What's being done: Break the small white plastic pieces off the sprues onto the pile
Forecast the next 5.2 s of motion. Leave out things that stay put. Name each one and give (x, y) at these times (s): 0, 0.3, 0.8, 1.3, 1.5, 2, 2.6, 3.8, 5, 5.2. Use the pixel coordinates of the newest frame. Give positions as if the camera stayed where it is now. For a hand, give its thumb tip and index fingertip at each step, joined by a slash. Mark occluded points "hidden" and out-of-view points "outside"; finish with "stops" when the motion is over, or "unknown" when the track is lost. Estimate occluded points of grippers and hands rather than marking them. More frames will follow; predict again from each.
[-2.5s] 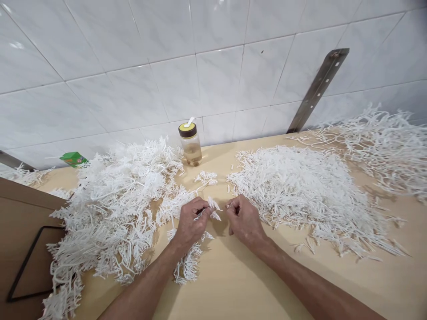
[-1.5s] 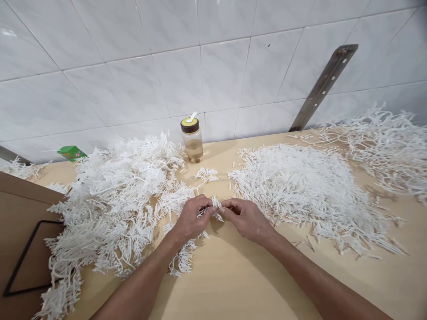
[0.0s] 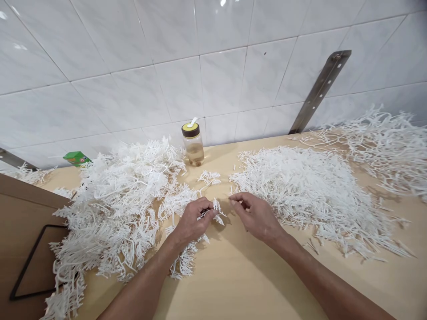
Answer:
white plastic sprue with small pieces: (216, 211) (218, 211) (219, 213) (221, 216) (219, 214) (220, 221) (219, 223) (218, 221) (219, 209) (220, 210)
left hand: (216, 211)/(215, 219) (217, 214)/(216, 222) (217, 214)/(216, 223) (221, 214)/(218, 224) (220, 212)/(219, 221) (218, 220)/(219, 228) (216, 223)/(217, 232) (221, 218)/(220, 228) (219, 205)/(215, 212) (220, 208)/(216, 214)
right hand: (235, 202)/(231, 202) (224, 213)/(220, 216) (227, 214)/(225, 217) (235, 208)/(236, 209) (246, 201)/(246, 200) (230, 214)/(221, 211) (228, 216)/(229, 223) (228, 214)/(227, 219) (227, 209)/(225, 210) (228, 208)/(227, 211)

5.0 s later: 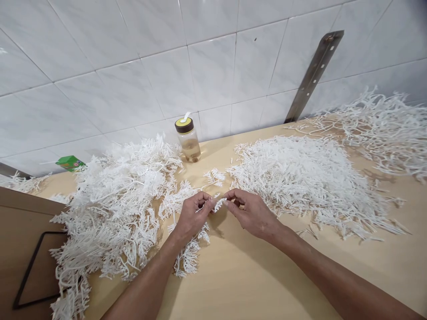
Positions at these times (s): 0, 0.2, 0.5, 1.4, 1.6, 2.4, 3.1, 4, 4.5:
left hand: (217, 200)/(214, 207) (219, 202)/(215, 209) (220, 206)/(216, 213) (221, 210)/(217, 213) (221, 211)/(219, 216) (223, 206)/(211, 217) (217, 199)/(209, 212) stops
right hand: (226, 202)/(224, 203) (227, 201)/(226, 205) (225, 201)/(226, 205) (228, 201)/(229, 206) (228, 201)/(229, 207) (230, 200)/(232, 207) (238, 201)/(237, 208) (224, 201)/(225, 206) (248, 188)/(247, 190)

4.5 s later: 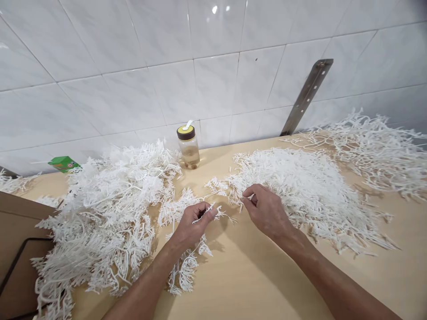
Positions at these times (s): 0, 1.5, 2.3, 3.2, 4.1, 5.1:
white plastic sprue with small pieces: (215, 212) (216, 209) (214, 210) (213, 210) (210, 208) (206, 206)
left hand: (218, 209)/(208, 222) (220, 208)/(210, 221) (219, 208)/(211, 221) (219, 207)/(213, 216) (212, 200)/(212, 210) (213, 207)/(208, 198)
right hand: (247, 197)/(246, 199) (233, 205)/(230, 203) (223, 212)/(222, 216) (219, 214)/(217, 215) (248, 196)/(244, 195) (239, 203)/(229, 193)

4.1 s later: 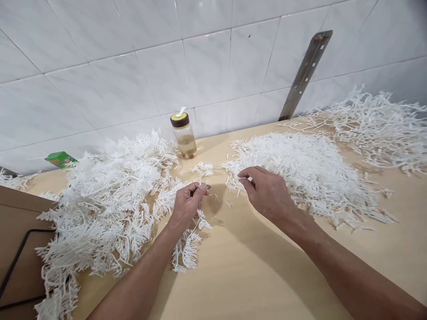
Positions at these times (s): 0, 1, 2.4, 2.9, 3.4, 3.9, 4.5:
white plastic sprue with small pieces: (204, 189) (199, 188) (210, 201) (216, 199) (218, 208) (231, 234) (231, 234)
white plastic sprue with leafy pieces: (203, 170) (203, 170) (203, 170) (203, 170) (211, 170) (206, 160) (210, 167)
left hand: (207, 185)/(208, 195) (209, 192)/(204, 184) (193, 187)/(195, 180) (201, 179)/(206, 179) (204, 178)/(205, 180) (200, 174)/(205, 169) (207, 169)/(202, 182)
right hand: (244, 179)/(240, 179) (235, 187)/(225, 178) (222, 195)/(223, 198) (223, 192)/(223, 196) (223, 204)/(215, 203) (230, 189)/(224, 184) (225, 196)/(221, 200)

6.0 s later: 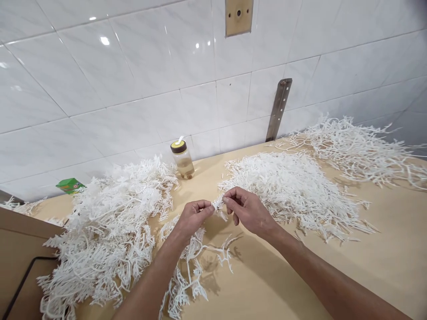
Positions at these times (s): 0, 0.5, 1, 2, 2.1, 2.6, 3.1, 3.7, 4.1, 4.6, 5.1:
left hand: (217, 207)/(214, 214) (218, 206)/(213, 211) (215, 205)/(212, 207) (218, 210)/(217, 214) (220, 213)/(218, 219) (221, 207)/(213, 224) (217, 203)/(208, 221) (221, 209)/(214, 216) (219, 210)/(211, 219) (221, 212)/(218, 212) (224, 211)/(214, 220)
right hand: (224, 198)/(225, 202) (221, 201)/(222, 203) (222, 208)/(226, 212) (224, 204)/(224, 206) (224, 204)/(225, 207) (224, 198)/(225, 200) (221, 205)/(225, 214) (223, 202)/(225, 210) (222, 203)/(225, 213) (222, 205)/(224, 214) (225, 206)/(223, 211)

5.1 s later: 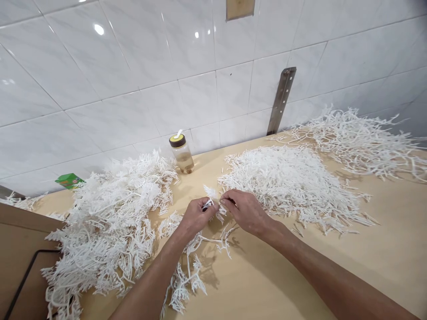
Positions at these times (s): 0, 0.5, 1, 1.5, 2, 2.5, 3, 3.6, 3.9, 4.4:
white plastic sprue with leafy pieces: (214, 202) (215, 204) (209, 199) (212, 200) (210, 199) (206, 198) (207, 197) (196, 194) (199, 195) (205, 196)
left hand: (223, 204)/(213, 214) (224, 208)/(217, 216) (218, 204)/(215, 209) (219, 205)/(214, 213) (218, 204)/(213, 212) (216, 202)/(213, 206) (217, 201)/(215, 205) (207, 194)/(203, 201) (209, 196)/(205, 204) (214, 201)/(212, 204)
right hand: (225, 199)/(222, 205) (233, 192)/(231, 197) (221, 201)/(220, 205) (223, 203)/(221, 207) (228, 199)/(226, 202) (222, 200)/(220, 202) (220, 205)/(221, 211) (219, 206)/(220, 210) (228, 198)/(229, 200) (216, 207)/(215, 208)

